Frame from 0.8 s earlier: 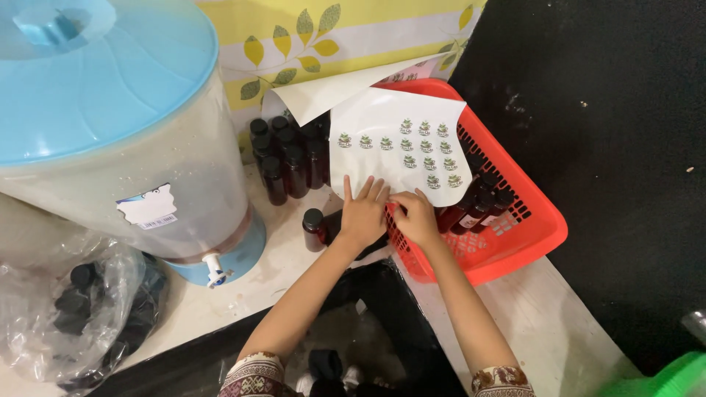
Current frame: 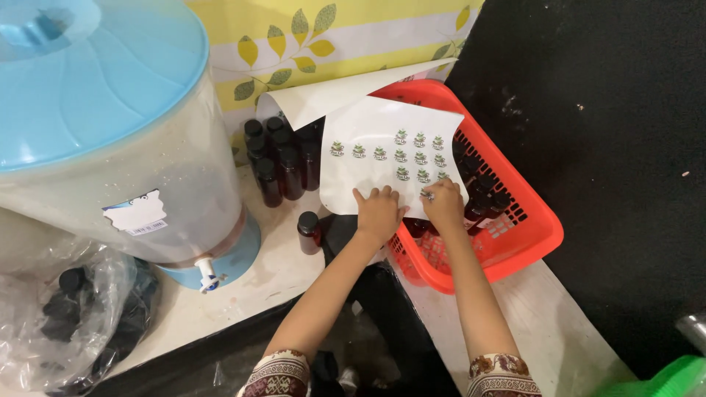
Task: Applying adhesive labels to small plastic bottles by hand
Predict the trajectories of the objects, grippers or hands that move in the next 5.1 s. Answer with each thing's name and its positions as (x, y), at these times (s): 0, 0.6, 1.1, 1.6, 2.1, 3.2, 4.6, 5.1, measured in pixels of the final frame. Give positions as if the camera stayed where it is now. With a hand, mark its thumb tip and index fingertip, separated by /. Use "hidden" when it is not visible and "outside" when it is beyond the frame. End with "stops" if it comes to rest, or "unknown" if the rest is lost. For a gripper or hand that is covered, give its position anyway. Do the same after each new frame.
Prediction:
left hand: (403, 209)/(395, 197) (407, 212)/(417, 194) (404, 214)/(408, 194) (402, 213)/(406, 195) (400, 213)/(407, 190) (403, 210)/(407, 201) (407, 202)/(411, 186) (405, 199)/(412, 186)

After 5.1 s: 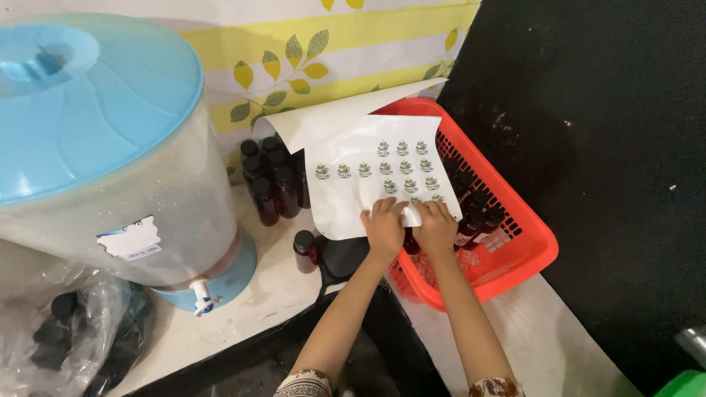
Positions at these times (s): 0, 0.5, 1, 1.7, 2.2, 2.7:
right hand: (420, 214)/(416, 206) (408, 213)/(414, 205) (407, 212)/(411, 209) (412, 211)/(411, 210) (416, 211)/(417, 210) (404, 218)/(407, 214)

